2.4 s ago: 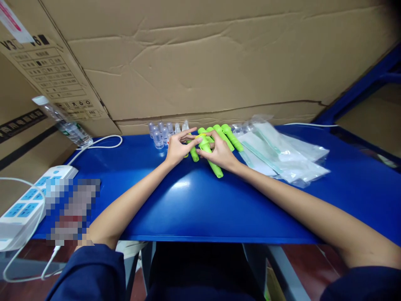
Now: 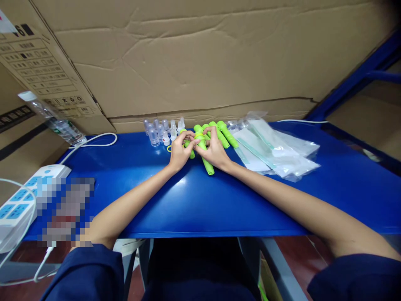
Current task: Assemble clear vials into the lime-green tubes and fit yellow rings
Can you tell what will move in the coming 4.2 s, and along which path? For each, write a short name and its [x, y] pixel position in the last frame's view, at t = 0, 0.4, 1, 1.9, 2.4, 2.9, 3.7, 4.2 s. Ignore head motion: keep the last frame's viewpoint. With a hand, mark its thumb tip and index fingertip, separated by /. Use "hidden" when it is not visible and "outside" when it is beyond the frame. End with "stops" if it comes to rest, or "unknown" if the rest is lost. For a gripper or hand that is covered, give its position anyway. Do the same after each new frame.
lime-green tube: [205, 155] [205, 155] [204, 156] [204, 155] [201, 152] [200, 146] [201, 155] [201, 155]
lime-green tube: [200, 131] [200, 131] [200, 131] [200, 131] [200, 131] [201, 135] [203, 139] [206, 145]
left hand: [200, 138]/[196, 138] [200, 138]/[196, 141] [200, 137]/[196, 139] [201, 138]/[198, 139] [197, 136]/[196, 134] [189, 137]/[191, 133] [180, 141]/[179, 144] [181, 129]/[182, 131]
right hand: [193, 144]/[200, 134] [192, 144]/[198, 135] [191, 142]/[203, 134] [192, 142]/[203, 135] [197, 137]/[202, 135] [195, 143]/[197, 128] [204, 141]/[204, 142] [199, 142]/[200, 127]

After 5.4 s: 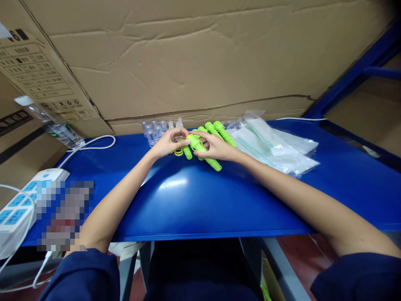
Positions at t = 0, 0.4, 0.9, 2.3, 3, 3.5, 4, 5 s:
yellow ring: [189, 137] [191, 134] [193, 136] [198, 135] stops
left hand: [194, 143]/[188, 139] [195, 137]/[190, 136] [194, 134]/[189, 141] [197, 137]/[197, 128] [196, 139]/[199, 130] [197, 140]/[197, 133] [198, 140]/[196, 137] [199, 138]/[191, 136]
right hand: [194, 153]/[186, 134] [193, 150]/[195, 134] [190, 146]/[200, 137] [190, 142]/[195, 136] [193, 144]/[198, 131] [193, 145]/[199, 136] [191, 146]/[200, 136] [191, 143]/[202, 137]

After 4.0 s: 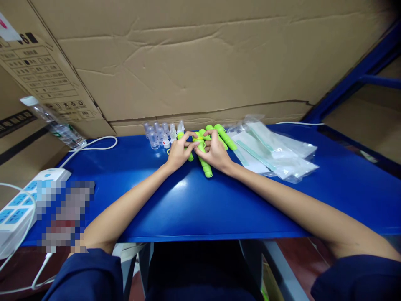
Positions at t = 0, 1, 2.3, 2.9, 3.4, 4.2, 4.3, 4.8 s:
lime-green tube: [204, 156] [203, 156] [212, 147] [210, 154] [210, 154] [210, 154] [210, 154] hidden
lime-green tube: hidden hidden hidden [206, 138] [195, 141] [202, 143] [202, 142] [205, 148]
yellow ring: [199, 140] [200, 139] [208, 136] [201, 142] hidden hidden hidden hidden
yellow ring: [180, 152] [180, 152] [180, 152] [179, 146] [177, 133] [190, 134] stops
left hand: [200, 142]/[198, 139] [200, 140]/[193, 138] [182, 143]/[182, 146] [180, 142]/[180, 144] [177, 131]/[182, 132] [190, 137]/[197, 131] [190, 137]/[196, 126] [194, 144]/[198, 140]
right hand: [193, 148]/[201, 138] [193, 145]/[204, 140] [204, 139]/[210, 130] [209, 143]/[210, 143] [199, 147]/[194, 138] [197, 145]/[194, 140] [198, 145]/[195, 140] [201, 154]/[191, 129]

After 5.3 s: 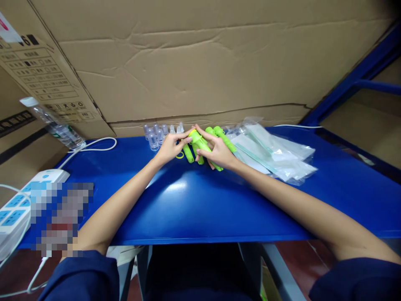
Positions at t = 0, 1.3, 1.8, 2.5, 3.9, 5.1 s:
lime-green tube: [204, 149] [200, 153] [199, 155] [196, 155] [200, 155] [215, 138]
yellow ring: [191, 133] [194, 135] [194, 136] [197, 137] [200, 139] [212, 133]
left hand: [193, 139]/[197, 131] [194, 143]/[195, 133] [194, 143]/[199, 135] [196, 143]/[197, 136] [196, 142]/[195, 140] [182, 157]/[180, 155]
right hand: [195, 152]/[194, 125] [190, 151]/[194, 135] [191, 150]/[195, 129] [191, 147]/[201, 138] [193, 146]/[202, 137] [211, 142]/[214, 127]

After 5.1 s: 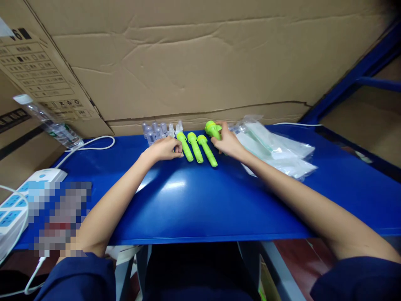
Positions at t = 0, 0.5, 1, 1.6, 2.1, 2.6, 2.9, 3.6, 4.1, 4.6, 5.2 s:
lime-green tube: [216, 135] [207, 142] stops
lime-green tube: hidden [213, 132] [210, 135] [200, 144] [206, 146] [217, 150] [216, 151] [204, 150] [206, 149] [207, 151] [205, 153]
yellow ring: [212, 130] [203, 135] stops
yellow ring: hidden hidden [179, 128] [183, 132] [189, 135] [193, 138] [194, 138] [199, 129] [203, 133] stops
left hand: [181, 156]/[179, 154] [178, 145]/[179, 148] [179, 129]/[178, 132] [187, 131]/[180, 134] [193, 135]/[187, 137] [200, 141]/[193, 140] [201, 142]/[191, 139] unknown
right hand: [211, 140]/[213, 125] [215, 139]/[214, 134] [209, 140]/[206, 134] [201, 151]/[195, 147] [196, 142]/[191, 133] [200, 148]/[191, 134] [198, 149]/[193, 137] [193, 138]/[201, 125] [195, 139]/[201, 133] [195, 140]/[203, 130] [193, 144]/[202, 130]

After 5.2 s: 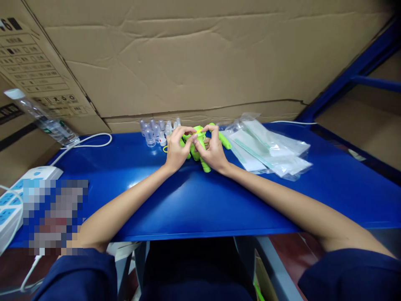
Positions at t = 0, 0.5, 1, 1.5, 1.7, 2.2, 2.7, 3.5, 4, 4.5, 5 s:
lime-green tube: [222, 138] [222, 138] [222, 138] [221, 134] [220, 132] [220, 130] [205, 135] [206, 149] [204, 148] [208, 139] [212, 140]
yellow ring: [200, 134] [200, 133] [197, 131] [211, 120] [210, 130] [210, 130] hidden hidden hidden hidden hidden
yellow ring: [167, 149] [167, 149] [167, 149] [167, 149] [167, 149] [172, 138] [178, 127] [191, 133] [195, 131] [206, 125] [212, 124]
left hand: [196, 135]/[196, 134] [198, 135]/[200, 133] [195, 135]/[191, 131] [182, 130]/[184, 128] [173, 144]/[172, 144] [171, 148]/[171, 147] [180, 126]/[178, 129] [195, 137]/[196, 137] [195, 137]/[197, 128] unknown
right hand: [191, 141]/[200, 128] [193, 140]/[201, 130] [203, 129]/[201, 131] [206, 131]/[211, 118] [210, 140]/[212, 126] [217, 135]/[221, 129] [201, 136]/[197, 132] [194, 147]/[190, 125] unknown

